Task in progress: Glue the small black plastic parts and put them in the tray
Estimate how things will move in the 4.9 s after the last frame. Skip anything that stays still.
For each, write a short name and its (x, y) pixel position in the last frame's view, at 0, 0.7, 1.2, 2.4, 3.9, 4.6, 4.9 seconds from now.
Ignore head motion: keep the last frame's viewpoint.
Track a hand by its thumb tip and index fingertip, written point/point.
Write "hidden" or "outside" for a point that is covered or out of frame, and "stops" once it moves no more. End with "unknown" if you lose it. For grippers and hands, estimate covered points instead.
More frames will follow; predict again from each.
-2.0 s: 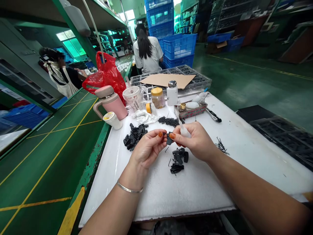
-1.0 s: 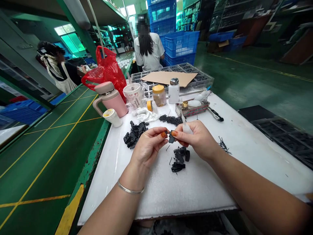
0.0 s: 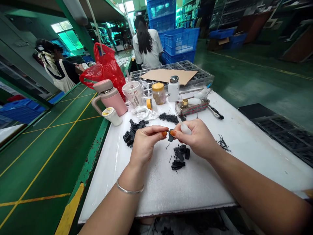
small white glue bottle: (185, 129) (184, 129) (184, 128) (177, 131) (188, 123) (187, 127) (187, 129)
small black plastic part: hidden hidden hidden hidden (153, 129) (162, 132) (163, 131)
left hand: (169, 132)/(167, 129) (168, 134)/(166, 130) (162, 128)/(160, 121) (167, 131)/(166, 126) (154, 126)/(154, 125) (164, 136)/(164, 124) (164, 135)/(163, 124)
right hand: (171, 133)/(174, 140) (166, 134)/(174, 140) (169, 135)/(179, 141) (164, 139)/(164, 137) (174, 130)/(172, 128) (172, 130)/(172, 131) (173, 132)/(174, 134)

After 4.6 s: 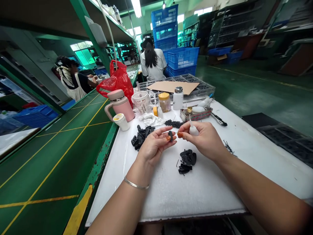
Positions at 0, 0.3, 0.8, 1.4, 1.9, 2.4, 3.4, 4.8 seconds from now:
small white glue bottle: (194, 130) (194, 132) (191, 134) (191, 134) (191, 132) (193, 123) (199, 120) (200, 121)
left hand: (173, 139)/(172, 128) (172, 137)/(171, 128) (177, 138)/(173, 128) (179, 139)/(175, 130) (177, 138)/(175, 133) (173, 135)/(164, 125) (170, 139)/(168, 122) (171, 139)/(168, 123)
right hand: (179, 133)/(179, 134) (180, 134)/(182, 137) (182, 135)/(184, 138) (180, 137)/(181, 140) (177, 136)/(181, 139) (188, 120)/(186, 118) (193, 121)/(195, 121) (195, 121)/(195, 121)

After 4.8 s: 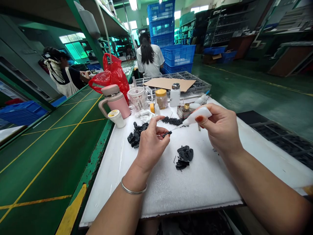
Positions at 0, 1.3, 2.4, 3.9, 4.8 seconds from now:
small white glue bottle: (198, 116) (190, 125) (214, 109) (193, 128) (192, 129)
small black plastic part: (168, 133) (176, 130) (195, 111) (177, 134) (176, 135)
left hand: (168, 135)/(165, 119) (170, 130)/(157, 114) (178, 125)/(179, 128) (176, 127)/(173, 128) (175, 126)/(174, 131)
right hand: (193, 116)/(193, 116) (175, 127)/(182, 134) (197, 108)/(200, 116) (177, 131)/(184, 137) (177, 131)/(185, 138)

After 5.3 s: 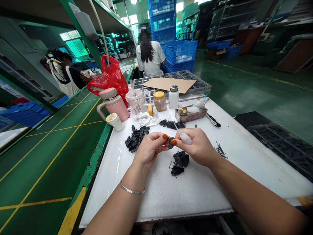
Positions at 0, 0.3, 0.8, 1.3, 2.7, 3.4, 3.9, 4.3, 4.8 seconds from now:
small white glue bottle: (186, 138) (185, 139) (183, 139) (186, 144) (202, 121) (201, 121) (192, 129) (190, 131) (189, 133)
small black plastic part: (170, 144) (170, 145) (169, 145) (179, 158) hidden hidden hidden hidden hidden
left hand: (170, 135)/(169, 140) (171, 136)/(168, 141) (171, 138)/(168, 142) (163, 146)/(162, 148) (170, 129)/(170, 130) (172, 127)/(175, 130) (175, 134)/(171, 133) (174, 134)/(171, 133) (171, 133)/(168, 133)
right hand: (171, 140)/(181, 147) (171, 142)/(180, 148) (170, 142)/(180, 148) (180, 157)/(188, 154) (185, 122)/(186, 123) (185, 121)/(184, 122) (176, 131)/(176, 133) (178, 135)/(178, 139) (177, 136)/(178, 141)

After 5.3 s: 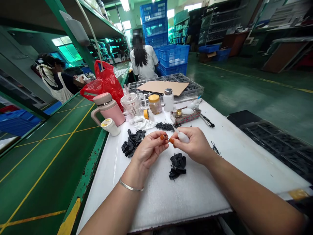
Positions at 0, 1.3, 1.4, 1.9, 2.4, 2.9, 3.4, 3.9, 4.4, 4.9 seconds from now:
small black plastic part: hidden (154, 131) (159, 130) (166, 133) (165, 135) (165, 134) (167, 136) (167, 136) (169, 135) (166, 134)
tiny black plastic ring: (166, 138) (161, 149) stops
left hand: (167, 138)/(165, 135) (155, 134)/(154, 130) (158, 133)/(156, 129) (167, 137)/(163, 131) (166, 140)/(164, 135) (167, 139)/(163, 134) (168, 140)/(164, 135) (169, 140)/(165, 135) (168, 138)/(166, 134) (167, 137)/(163, 127)

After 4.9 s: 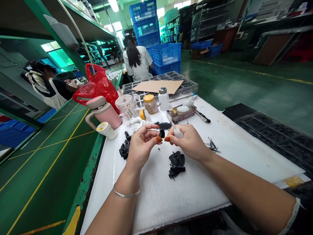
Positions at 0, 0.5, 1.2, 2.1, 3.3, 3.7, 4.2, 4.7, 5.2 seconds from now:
small white glue bottle: (178, 132) (178, 131) (184, 123) (186, 118) (186, 119) (187, 118) (182, 121) (176, 134) (178, 134)
small black plastic part: (162, 133) (164, 131) (161, 133) (162, 133) (161, 134) (162, 133) (162, 132) (167, 140) (168, 137)
left hand: (163, 136)/(158, 127) (165, 137)/(161, 126) (161, 136)/(159, 130) (161, 136)/(158, 128) (161, 136)/(157, 128) (161, 136)/(157, 128) (160, 134)/(156, 126) (165, 138)/(163, 128) (154, 142)/(155, 139)
right hand: (164, 136)/(169, 141) (165, 135)/(170, 139) (179, 119)/(184, 114) (181, 119)/(183, 118) (181, 118)/(184, 118) (182, 117)/(185, 117) (175, 129)/(179, 118) (165, 139)/(167, 140) (167, 136)/(170, 139)

